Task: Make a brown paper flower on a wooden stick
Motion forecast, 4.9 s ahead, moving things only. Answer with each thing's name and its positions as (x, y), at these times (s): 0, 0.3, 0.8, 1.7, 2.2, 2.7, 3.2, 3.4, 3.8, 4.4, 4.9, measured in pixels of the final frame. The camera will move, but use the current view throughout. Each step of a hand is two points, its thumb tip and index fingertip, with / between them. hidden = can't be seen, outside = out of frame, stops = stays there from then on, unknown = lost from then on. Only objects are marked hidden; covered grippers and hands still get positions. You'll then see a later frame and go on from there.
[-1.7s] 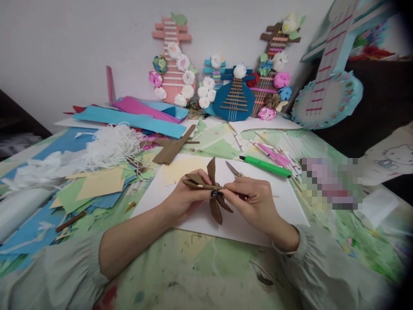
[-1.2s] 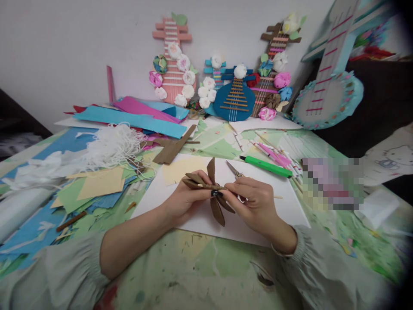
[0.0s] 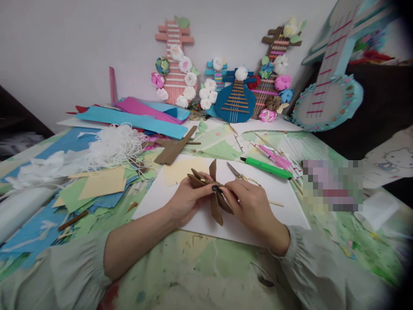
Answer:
brown paper flower: (214, 191) (215, 192) (214, 193) (214, 197) (217, 205) (217, 216) (217, 212) (217, 215) stops
wooden stick: (243, 194) (243, 193) (245, 194) (256, 184) (243, 185) (231, 192) (243, 190) (241, 191) (243, 190) (244, 195) (246, 195)
left hand: (217, 185)/(212, 181) (217, 185)/(211, 182) (216, 186)/(210, 186) (214, 191)/(212, 184) (207, 178)/(212, 193) (218, 201)/(215, 188) (219, 194)/(221, 191) (220, 197)/(222, 195) (219, 185)/(219, 196) (218, 191)/(220, 198) (218, 192)/(221, 195)
right hand: (223, 189)/(225, 194) (223, 190)/(228, 197) (222, 191)/(229, 199) (238, 182)/(232, 177) (230, 188)/(233, 194) (221, 196)/(219, 194) (231, 188)/(220, 185) (229, 190)/(215, 184) (228, 190)/(216, 187) (230, 191)/(225, 195) (229, 192)/(228, 200)

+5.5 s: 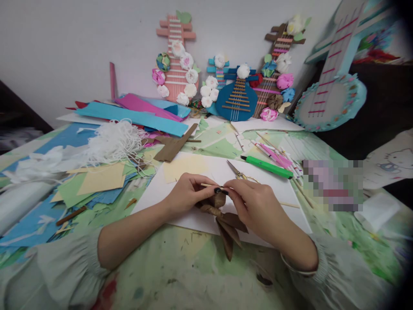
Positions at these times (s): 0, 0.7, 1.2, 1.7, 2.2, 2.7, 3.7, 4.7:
brown paper flower: (219, 214) (219, 214) (221, 214) (223, 213) (222, 209) (221, 206) (221, 198) (218, 183)
wooden stick: (245, 195) (245, 193) (244, 192) (245, 192) (241, 189) (237, 190) (236, 186) (237, 184)
left hand: (219, 188)/(221, 190) (220, 193)/(221, 196) (218, 197)/(225, 192) (220, 192)/(225, 190) (219, 195)/(223, 190) (220, 193)/(222, 189) (218, 190)/(219, 185) (214, 185)/(220, 186)
right hand: (230, 190)/(225, 192) (228, 191)/(226, 195) (226, 191)/(230, 196) (225, 190)/(231, 195) (225, 190)/(236, 200) (227, 189)/(229, 195) (228, 187)/(231, 191) (228, 186)/(232, 187)

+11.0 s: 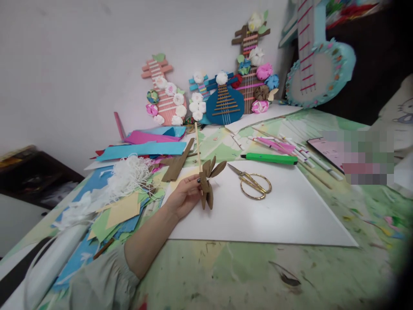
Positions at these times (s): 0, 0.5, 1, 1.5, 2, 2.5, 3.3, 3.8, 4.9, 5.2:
brown paper flower: (207, 179) (207, 182) (208, 183) (211, 179) (216, 180) stops
wooden stick: (198, 153) (198, 153) (200, 152) (221, 180) (239, 191) (240, 192) (242, 191) stops
left hand: (204, 180)/(206, 178) (204, 181)/(206, 176) (206, 184)/(207, 180) (209, 191)/(210, 193) (212, 189)/(216, 194) (211, 189)/(213, 193) (211, 190)/(215, 191) (210, 191)/(213, 196) (206, 193)/(209, 197) (206, 192)/(208, 196)

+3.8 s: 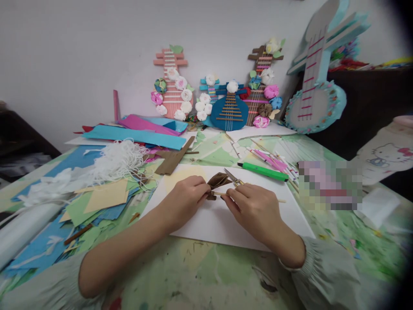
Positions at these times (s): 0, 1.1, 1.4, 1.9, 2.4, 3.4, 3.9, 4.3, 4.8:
brown paper flower: (215, 183) (213, 182) (213, 182) (210, 180) (210, 180) (210, 181) (207, 177) (204, 179) (203, 198)
wooden stick: (239, 197) (238, 196) (239, 194) (231, 191) (231, 191) (231, 191) (231, 182) (240, 176) (238, 183)
left hand: (207, 192)/(209, 197) (203, 193)/(205, 197) (202, 192)/(204, 196) (201, 193)/(202, 196) (202, 194)/(202, 195) (201, 194)/(202, 196) (200, 189)/(201, 190) (203, 177)/(199, 176) (202, 179)/(199, 177)
right hand: (227, 194)/(234, 202) (226, 194)/(231, 200) (227, 194)/(228, 197) (229, 196)/(220, 189) (229, 194)/(223, 191) (228, 193)/(222, 189) (248, 180)/(239, 180) (242, 181)/(238, 179) (239, 185)/(234, 182)

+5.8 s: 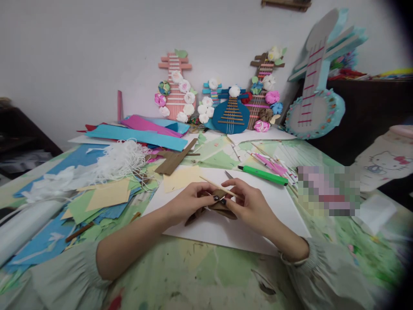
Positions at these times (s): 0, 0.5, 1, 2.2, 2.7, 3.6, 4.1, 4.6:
brown paper flower: (214, 204) (211, 201) (212, 198) (212, 205) (212, 205) (210, 209) (215, 213) (216, 213)
wooden stick: (231, 194) (230, 189) (228, 201) (229, 213) (228, 209) (226, 217) (243, 196) (239, 198)
left hand: (221, 199)/(225, 197) (219, 192)/(221, 192) (217, 190)/(215, 187) (219, 193)/(216, 194) (218, 192)/(218, 188) (220, 197)/(210, 191) (223, 202)/(212, 196) (222, 205)/(212, 198)
right hand: (228, 201)/(222, 188) (220, 197)/(225, 191) (223, 201)/(222, 202) (227, 202)/(220, 200) (233, 200)/(223, 202) (228, 207)/(222, 212) (230, 199)/(227, 196) (227, 204)/(230, 205)

